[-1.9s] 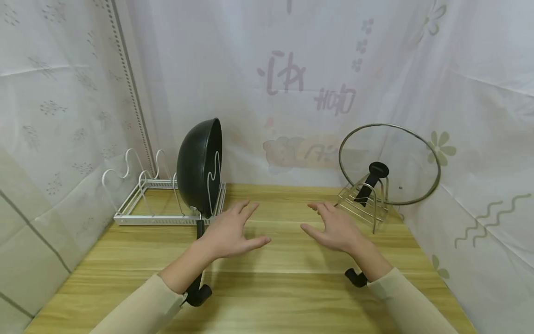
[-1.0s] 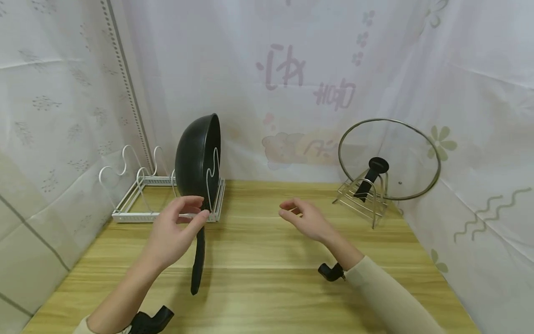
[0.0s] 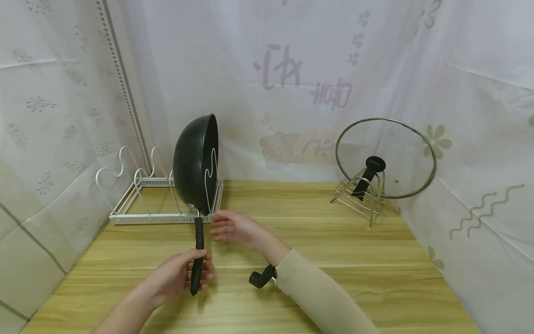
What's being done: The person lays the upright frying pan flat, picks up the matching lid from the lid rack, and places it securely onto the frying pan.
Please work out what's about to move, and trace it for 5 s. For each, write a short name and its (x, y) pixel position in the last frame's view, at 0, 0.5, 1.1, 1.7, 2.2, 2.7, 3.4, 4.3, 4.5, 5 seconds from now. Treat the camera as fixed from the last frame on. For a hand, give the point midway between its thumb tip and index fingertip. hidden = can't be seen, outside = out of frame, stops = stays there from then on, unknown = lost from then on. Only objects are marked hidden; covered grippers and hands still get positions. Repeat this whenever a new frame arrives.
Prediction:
black frying pan: (196, 164) (197, 164) (197, 163) (198, 163) (198, 163) (198, 163) (197, 154) (189, 137) (190, 132) (188, 121)
right hand: (206, 217) (182, 223) (180, 225) (182, 227) (182, 227) (182, 227) (181, 223) (177, 217) stops

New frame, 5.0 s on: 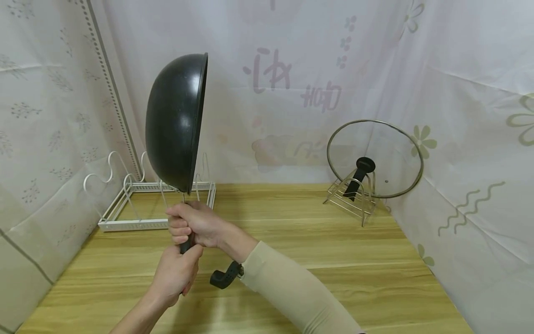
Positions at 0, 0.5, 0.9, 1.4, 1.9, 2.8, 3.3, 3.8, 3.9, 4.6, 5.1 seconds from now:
black frying pan: (177, 124) (181, 115) (193, 111) (210, 110) (226, 116) (251, 130) (259, 137) (266, 142) (269, 144) (271, 153) (270, 160)
left hand: (187, 263) (190, 262) (199, 256) (211, 253) (221, 255) (233, 260) (236, 263) (239, 260) (240, 260) (244, 257) (246, 256)
right hand: (167, 218) (170, 215) (179, 213) (193, 210) (203, 210) (224, 211) (232, 211) (240, 208) (241, 207) (245, 205) (247, 207)

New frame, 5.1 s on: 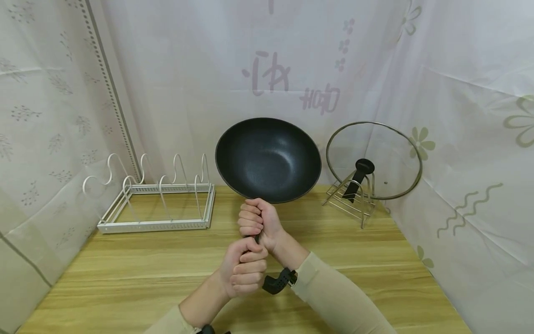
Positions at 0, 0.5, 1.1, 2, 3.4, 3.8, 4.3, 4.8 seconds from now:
black frying pan: (269, 161) (270, 167) (271, 170) (273, 176) (274, 184) (276, 186) (277, 189) (278, 191)
right hand: (245, 208) (246, 211) (248, 212) (249, 217) (251, 223) (252, 224) stops

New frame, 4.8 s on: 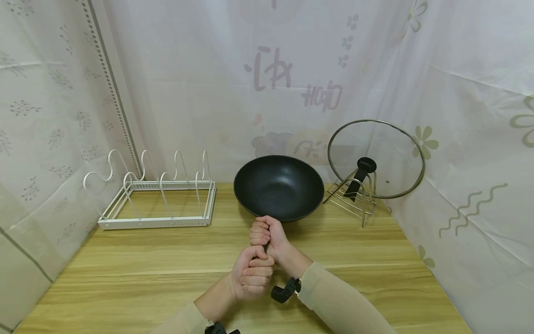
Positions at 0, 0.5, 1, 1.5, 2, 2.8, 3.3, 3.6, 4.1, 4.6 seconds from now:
right hand: (255, 225) (257, 226) (257, 226) (257, 226) (254, 226) (258, 233) (275, 240) (286, 244) (298, 243) (312, 226)

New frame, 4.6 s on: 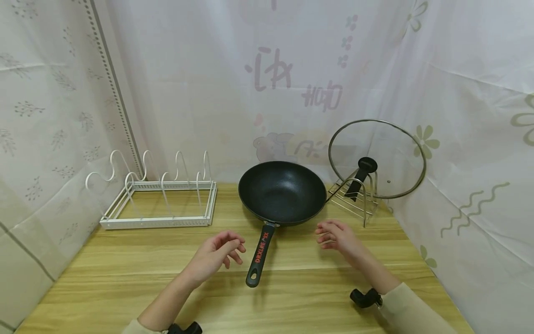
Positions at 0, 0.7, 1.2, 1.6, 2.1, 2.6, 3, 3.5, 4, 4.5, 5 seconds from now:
left hand: (235, 244) (262, 247) (262, 248) (262, 250) (261, 250) (255, 249) (250, 248) (246, 248) (242, 245) (238, 244) (232, 241)
right hand: (313, 226) (323, 201) (321, 196) (320, 195) (320, 197) (320, 199) (319, 200) (318, 201) (318, 203) stops

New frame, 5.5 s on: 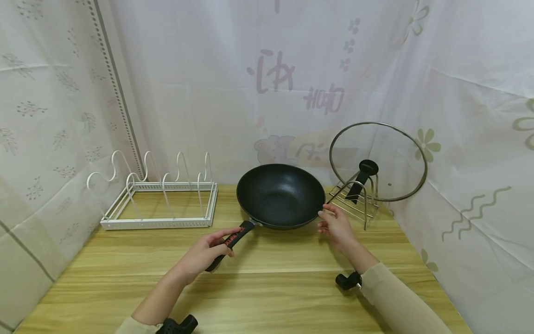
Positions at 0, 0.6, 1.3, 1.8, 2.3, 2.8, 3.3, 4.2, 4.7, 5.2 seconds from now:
left hand: (228, 240) (223, 237) (220, 235) (218, 234) (217, 232) (216, 232) (214, 230) (208, 227) stops
right hand: (315, 210) (313, 211) (312, 212) (311, 213) (310, 214) (309, 215) (309, 215) (307, 218) (307, 219) (311, 215)

